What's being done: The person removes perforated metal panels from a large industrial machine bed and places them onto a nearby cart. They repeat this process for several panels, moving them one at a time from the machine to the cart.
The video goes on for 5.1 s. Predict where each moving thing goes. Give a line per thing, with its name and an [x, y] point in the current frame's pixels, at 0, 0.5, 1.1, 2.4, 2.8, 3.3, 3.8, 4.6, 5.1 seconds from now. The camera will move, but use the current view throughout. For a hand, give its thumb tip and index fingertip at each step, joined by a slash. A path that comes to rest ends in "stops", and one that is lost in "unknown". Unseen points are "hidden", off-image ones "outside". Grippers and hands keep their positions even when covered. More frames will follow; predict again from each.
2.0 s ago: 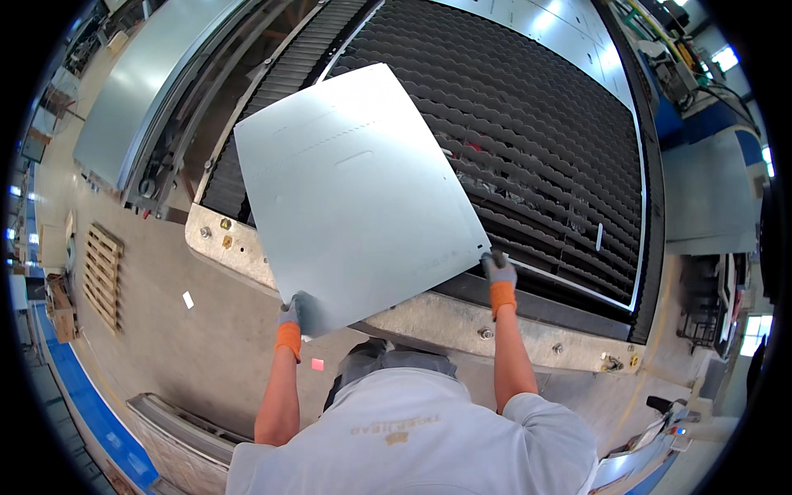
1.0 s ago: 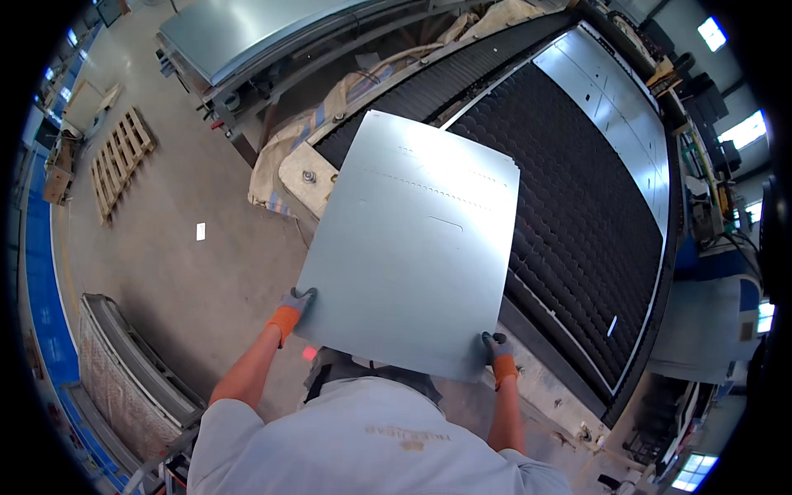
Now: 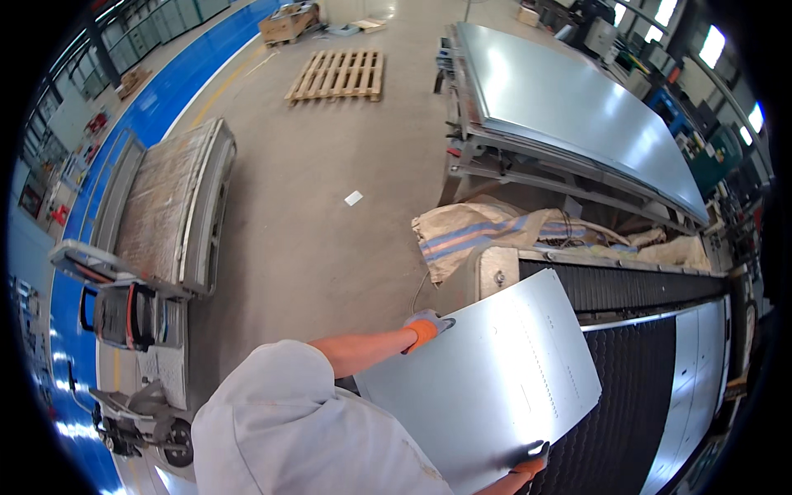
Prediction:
large galvanized metal panels: [489, 377] [394, 294] [198, 195] [154, 224] [149, 231] [145, 226] hidden hidden hidden
left hand: [450, 322]/[437, 323] [341, 268]/[341, 270] [182, 234]/[183, 242] [155, 259]/[155, 272] [200, 241]/[209, 251] [250, 225]/[258, 226] [317, 224]/[321, 223] [396, 178]/[395, 180] [544, 158]/[551, 158]
right hand: [546, 443]/[542, 441] [538, 357]/[537, 357] [295, 149]/[300, 149] [161, 193]/[164, 190] [190, 207]/[193, 206] [183, 202]/[187, 200] [203, 279]/[206, 278] [396, 314]/[401, 323] [508, 322]/[508, 329]

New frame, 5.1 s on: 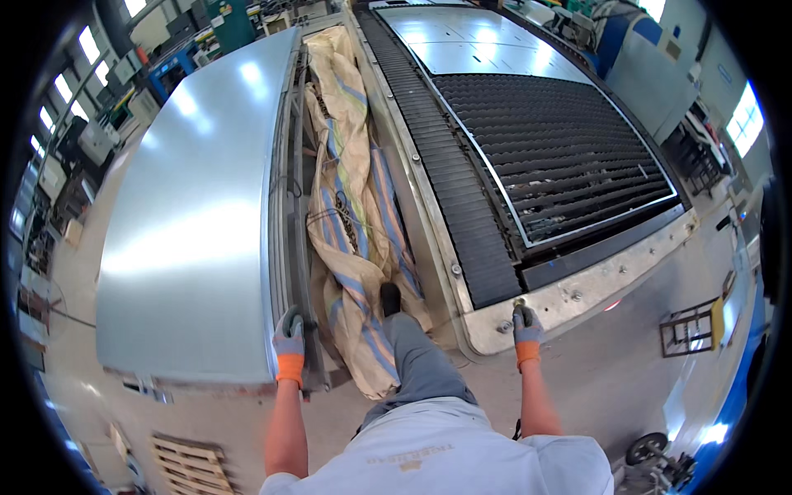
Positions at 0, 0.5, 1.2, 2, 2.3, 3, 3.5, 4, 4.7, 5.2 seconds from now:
slotted metal panel: [433, 35] [433, 35] [433, 35] [433, 35] [433, 35] [435, 32] [429, 23] [431, 11] [454, 44] [455, 49]
left hand: [300, 321]/[294, 308] [260, 197]/[254, 191] [268, 114]/[264, 111] [274, 80]/[269, 78] [295, 59]/[293, 56] [367, 39]/[370, 40] [402, 27]/[406, 33] [409, 13]/[414, 15] [404, 45]/[404, 48] [421, 48]/[419, 50]
right hand: [518, 314]/[521, 309] [474, 206]/[481, 202] [428, 127]/[433, 129] [408, 52]/[408, 56] [412, 38]/[415, 45] [425, 48]/[421, 51] [421, 35]/[420, 41] [435, 10]/[437, 14] [450, 69]/[456, 76] [450, 71]/[456, 79]

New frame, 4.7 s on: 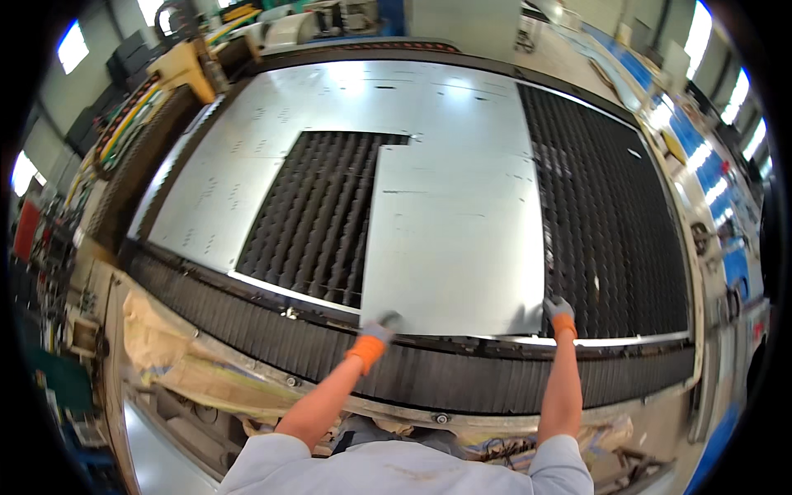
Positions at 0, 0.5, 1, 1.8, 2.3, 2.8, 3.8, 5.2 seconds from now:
slotted metal panel: [458, 235] [445, 233] [442, 244] [454, 240] [448, 236] [458, 227] [463, 234] [519, 258]
slotted metal panel: hidden hidden hidden [461, 243] [451, 239] [458, 224] [462, 234] [520, 260]
left hand: [375, 330]/[368, 327] [366, 282]/[357, 285] [366, 278]/[363, 282] [379, 266]/[366, 263] [376, 286]/[359, 279] [369, 268]/[361, 270] [361, 284]/[359, 284] [387, 312]/[398, 314]
right hand: [526, 291]/[532, 287] [517, 287]/[537, 289] [523, 286]/[536, 293] [531, 288]/[544, 290] [521, 282]/[536, 285] [540, 268]/[544, 277] [548, 276]/[550, 286] [599, 360]/[602, 355]

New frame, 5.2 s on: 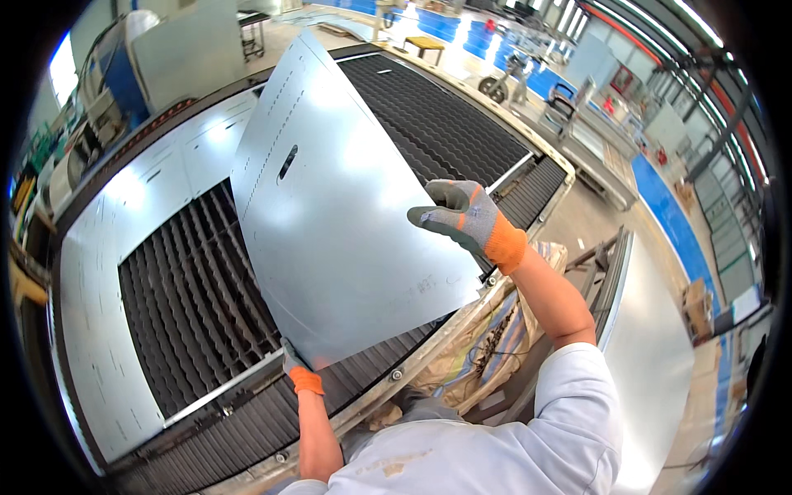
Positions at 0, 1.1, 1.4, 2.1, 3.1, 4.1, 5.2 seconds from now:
slotted metal panel: [340, 217] [447, 146] stops
slotted metal panel: [340, 217] [438, 156] stops
square perforated metal panel: [109, 361] [109, 361] [109, 361] [117, 406] [151, 396] [238, 334] [238, 334]
square perforated metal panel: [90, 247] [90, 247] [90, 247] [90, 247] [90, 247] [90, 247] [77, 305]
left hand: [283, 338]/[293, 333] [271, 448]/[267, 447] [238, 459]/[232, 455] outside [147, 456]/[146, 448] [147, 411]/[133, 406] [151, 415]/[139, 408]
right hand: [416, 217]/[423, 214] [427, 264]/[427, 259] [270, 352]/[268, 348] [155, 396]/[166, 391] [179, 409]/[184, 405] [126, 346]/[131, 341] [103, 297]/[106, 301]

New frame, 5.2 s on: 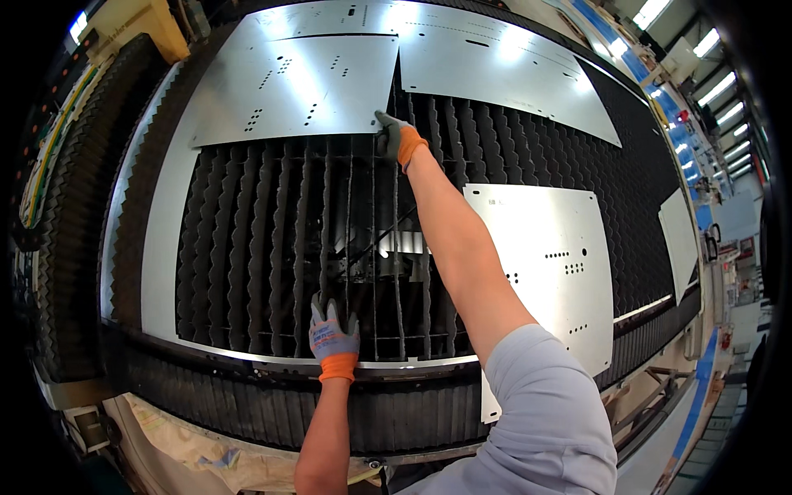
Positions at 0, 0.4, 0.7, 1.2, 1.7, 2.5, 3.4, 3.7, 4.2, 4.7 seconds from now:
square perforated metal panel: [544, 278] [544, 278] [544, 278] [544, 278] [544, 278] [544, 278] [542, 289] [542, 288] [536, 296] [538, 300]
square perforated metal panel: [303, 87] [294, 113] [326, 201] [398, 286] [372, 265] [558, 308] [571, 312] [575, 308] [565, 307] [567, 312]
left hand: [356, 324]/[328, 302] [355, 322]/[325, 301] [334, 317]/[307, 304] [343, 357]/[349, 335] [305, 330]/[306, 309] [446, 338]/[434, 329] [485, 374]/[469, 373] [496, 376]/[468, 370] [491, 369]/[465, 359] [460, 338]/[453, 341]
right hand: [375, 113]/[376, 122] [348, 167]/[357, 177] [398, 314]/[404, 320] [484, 441]/[465, 437] [496, 297]/[477, 294] [542, 410]/[538, 402] [608, 327]/[607, 322] [618, 310]/[615, 310] [608, 306]/[608, 305] [617, 306]/[611, 308]

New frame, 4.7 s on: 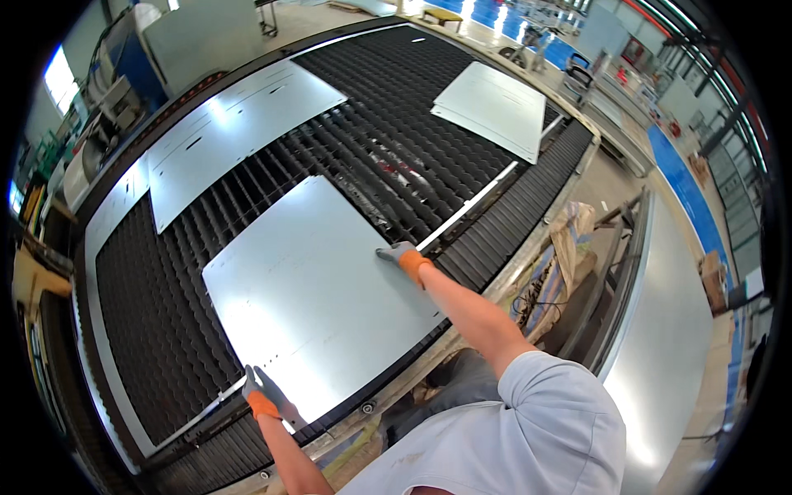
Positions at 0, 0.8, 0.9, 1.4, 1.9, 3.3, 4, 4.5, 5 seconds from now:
square perforated metal panel: [319, 297] [488, 227] [530, 221] [607, 207] [616, 166] [632, 145] [638, 136] [640, 133] hidden
square perforated metal panel: [319, 297] [500, 225] [542, 220] [613, 204] [619, 164] [632, 145] [638, 136] stops
left hand: [247, 367]/[258, 369] [415, 269]/[412, 271] [480, 226]/[475, 231] [575, 167]/[570, 167] [591, 129]/[586, 129] [625, 114]/[621, 115] [633, 111]/[630, 112] [628, 127]/[624, 128] [615, 133]/[613, 136]
right hand: [377, 251]/[391, 252] [568, 252]/[563, 257] [597, 257]/[596, 262] [650, 254]/[645, 261] [654, 199]/[650, 205] [656, 161]/[655, 168] [659, 146]/[659, 150] [646, 151]/[646, 156] [632, 134]/[633, 138]

